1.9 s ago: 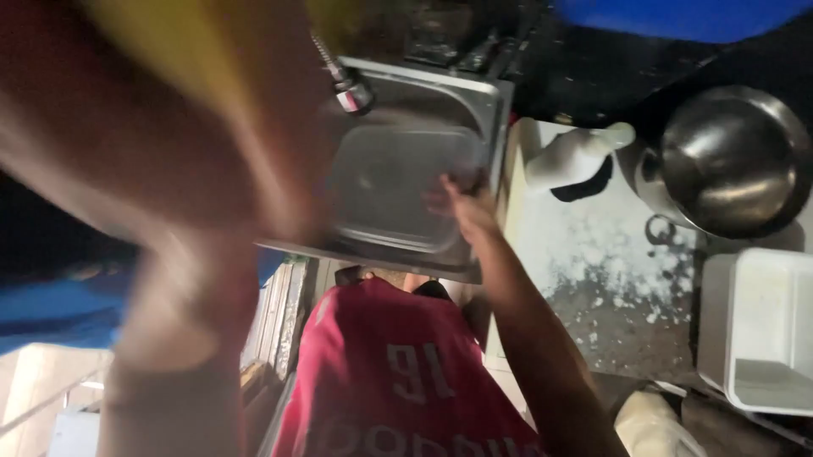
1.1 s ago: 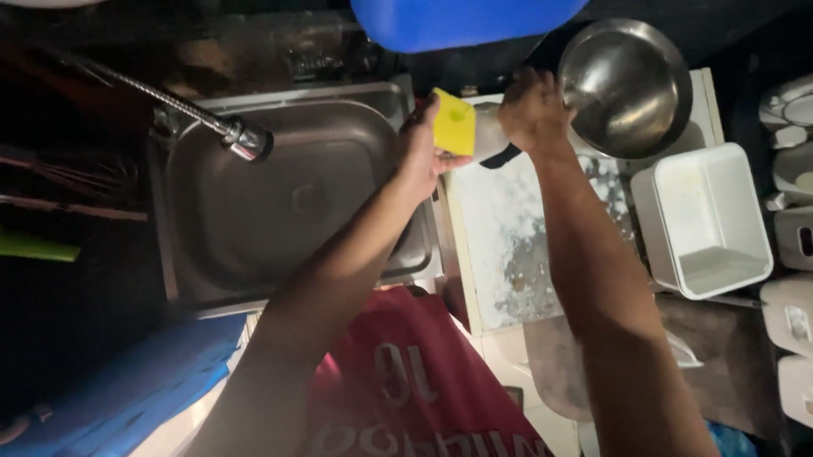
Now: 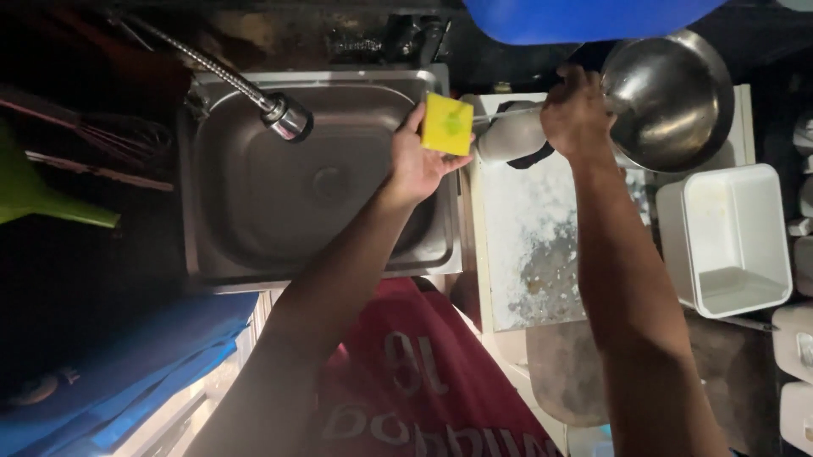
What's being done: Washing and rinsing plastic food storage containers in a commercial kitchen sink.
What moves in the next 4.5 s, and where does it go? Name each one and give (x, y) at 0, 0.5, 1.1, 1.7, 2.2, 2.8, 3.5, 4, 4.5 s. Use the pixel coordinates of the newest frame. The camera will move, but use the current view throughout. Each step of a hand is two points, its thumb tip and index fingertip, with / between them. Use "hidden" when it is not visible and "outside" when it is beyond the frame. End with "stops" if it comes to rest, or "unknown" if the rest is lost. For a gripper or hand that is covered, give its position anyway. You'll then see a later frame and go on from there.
yellow sponge with green scouring side: (447, 124) (315, 164) (348, 177) (328, 175) (310, 173) (356, 191) hidden hidden (282, 204)
clear plastic lid: (328, 182) (328, 182) (328, 182) (328, 182) (331, 190) (308, 178) (317, 180) (330, 184) (350, 187)
left hand: (416, 108)/(451, 109) (315, 153)/(326, 155) (319, 149)/(354, 152) (332, 159)/(332, 153) (298, 158)/(303, 162) (351, 193)/(343, 185) (315, 149)/(315, 144) (384, 214)/(370, 208) (274, 198)/(272, 201)
right hand: (564, 89)/(558, 73) (316, 203)/(304, 167) (188, 157)/(187, 137) (352, 194)/(360, 180) (366, 202)/(374, 182) (372, 213)/(357, 182) (352, 187)/(358, 183) (388, 171)/(390, 173) (417, 185)/(406, 190)

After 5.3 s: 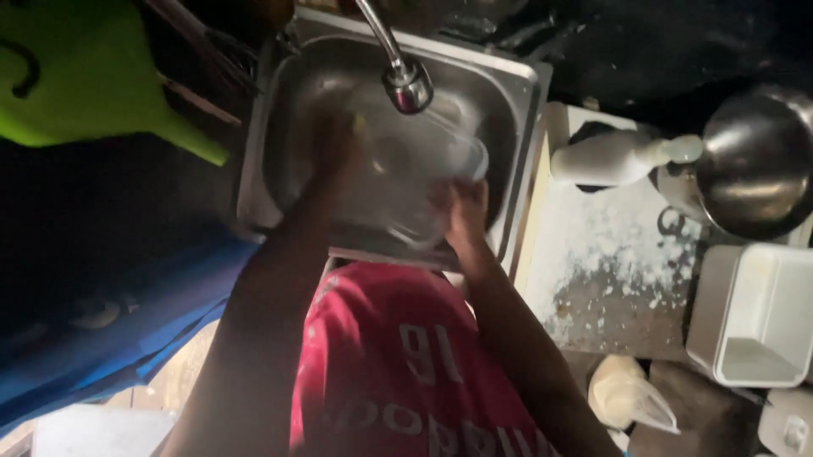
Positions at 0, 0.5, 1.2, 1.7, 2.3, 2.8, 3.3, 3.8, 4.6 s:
yellow sponge with green scouring side: (357, 124) (354, 149) (349, 131) (366, 107) (471, 132) (423, 210) (449, 181) (477, 150) hidden
clear plastic lid: (409, 171) (415, 166) (426, 164) (405, 170) (386, 159) (414, 148) (416, 148) (406, 155) (414, 153)
left hand: (375, 140)/(370, 133) (353, 145)/(350, 150) (337, 133)/(333, 128) (365, 127)/(358, 120) (444, 122)/(441, 109) (431, 213)/(427, 210) (340, 144)/(333, 147) (458, 132)/(445, 132) (437, 166)/(426, 159)
right hand: (451, 173)/(462, 175) (478, 186)/(511, 160) (495, 166)/(496, 165) (445, 196)/(459, 176) (468, 163)/(466, 160) (485, 150)/(506, 142) (494, 146)/(483, 151) (487, 154)/(484, 151) (480, 172)/(487, 156)

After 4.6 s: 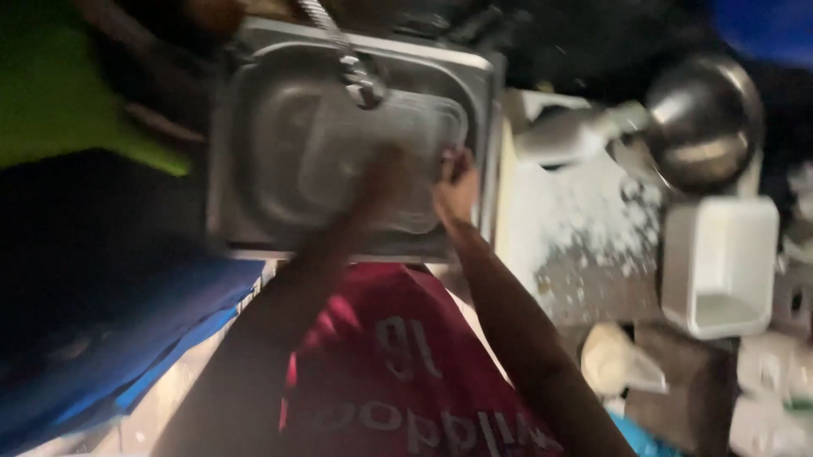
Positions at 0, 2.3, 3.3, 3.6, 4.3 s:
yellow sponge with green scouring side: hidden (307, 155) (273, 173) (279, 163) (334, 107)
clear plastic lid: (381, 160) (351, 153) hidden hidden hidden
white rectangular plastic container: (724, 267) (618, 302) (382, 146) stops
yellow-handled knife: hidden (581, 310) (355, 190) (356, 138) (390, 153)
left hand: (406, 171)/(394, 165) (308, 158)/(297, 157) (254, 169)/(258, 160) (277, 169)/(266, 165) (335, 121)/(332, 117)
right hand: (447, 171)/(451, 154) (687, 392)/(683, 377) (373, 186)/(375, 174) (370, 159)/(374, 165) (412, 177)/(411, 177)

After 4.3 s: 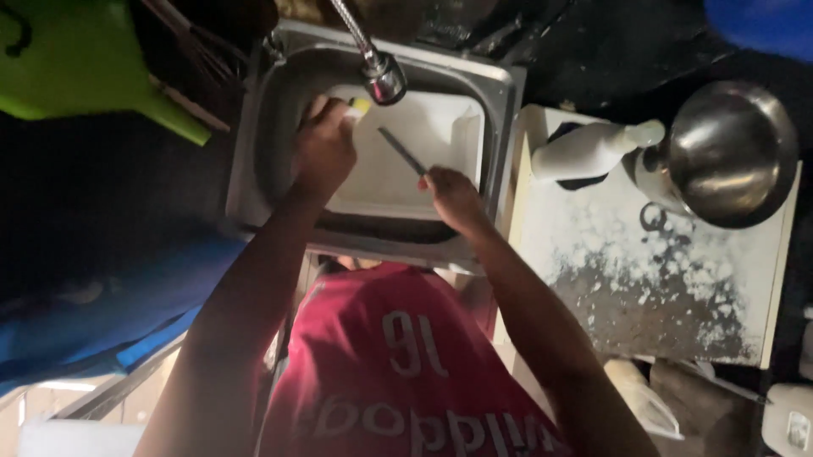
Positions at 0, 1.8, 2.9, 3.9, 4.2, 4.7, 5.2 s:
yellow sponge with green scouring side: (358, 108) (303, 88) (320, 156) (313, 170) (309, 174) (325, 185) (346, 212)
yellow-handled knife: (409, 159) (404, 135) (431, 170) (421, 156) (436, 186) (432, 166) (433, 179)
left hand: (357, 121)/(355, 118) (312, 78)/(275, 53) (303, 129)/(323, 140) (297, 144)/(310, 156) (294, 152)/(308, 161) (309, 163)/(321, 169) (325, 193)/(342, 192)
right hand: (429, 184)/(428, 184) (413, 123)/(408, 123) (436, 175)/(420, 180) (420, 128)/(429, 116) (431, 169)/(428, 171) (423, 139)/(423, 137) (429, 178)/(426, 169)

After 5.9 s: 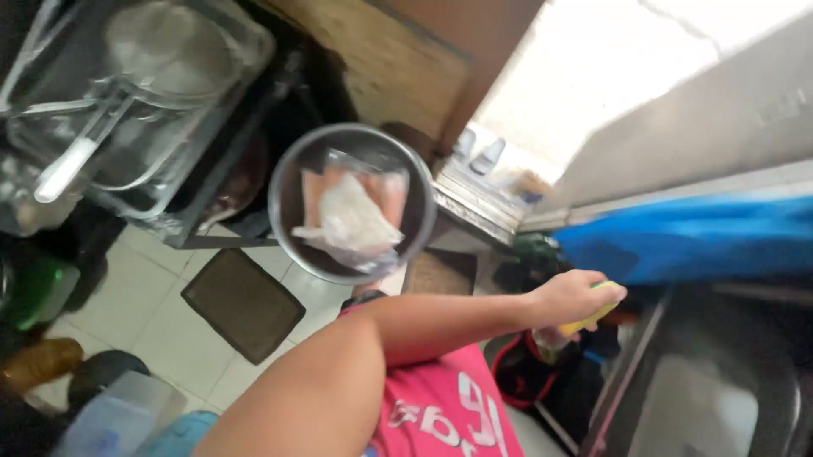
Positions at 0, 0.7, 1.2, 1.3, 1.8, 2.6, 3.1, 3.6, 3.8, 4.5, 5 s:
yellow sponge with green scouring side: (597, 308) (470, 275) (407, 206) (451, 173) (536, 49) (532, 81) (522, 84) (549, 44) (549, 36) (537, 35) (502, 68)
clear plastic lid: hidden hidden hidden hidden hidden hidden (551, 108) (605, 28) (608, 25) (602, 36) (548, 71)
white rectangular plastic container: (696, 413) (696, 413) (696, 413) (696, 413) (551, 164) (561, 193) (611, 228) (654, 221) (657, 215) (626, 217) (657, 239)
yellow-handled knife: (410, 158) (218, 122) hidden hidden hidden hidden hidden hidden hidden hidden hidden
left hand: (626, 291)/(619, 297) (475, 247)/(476, 242) (401, 179)/(409, 174) (460, 146)/(459, 149) (558, 74)/(555, 53) (530, 80)/(536, 42) (516, 97)/(516, 81) (543, 19)/(542, 26) (545, 13)/(555, 8) (535, 34)/(544, 14) (498, 80)/(499, 48)
right hand: (701, 346)/(688, 328) (214, 162)/(245, 131) (497, 195)/(502, 182) (578, 210)/(578, 200) (604, 220)/(603, 226) (615, 240)/(636, 253) (673, 274)/(703, 270) (682, 267)/(681, 277) (688, 271)/(677, 276) (684, 266)/(694, 273) (690, 284)/(712, 286)

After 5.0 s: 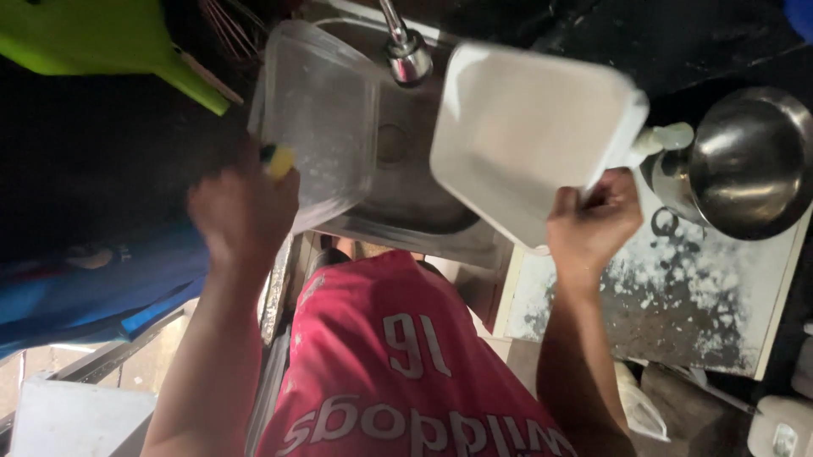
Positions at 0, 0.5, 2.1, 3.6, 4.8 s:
yellow sponge with green scouring side: (277, 160) (371, 131) (315, 86) (380, 170) hidden
white rectangular plastic container: (533, 142) (448, 146) (420, 138) (427, 148) (402, 144)
left hand: (285, 171)/(257, 149) (368, 118)/(353, 106) (328, 113)/(323, 114) (367, 164)/(362, 167) (366, 127)/(361, 126)
right hand: (574, 200)/(590, 196) (504, 172)/(516, 171) (730, 191)/(759, 145) (477, 192)/(509, 157) (458, 171)/(468, 162)

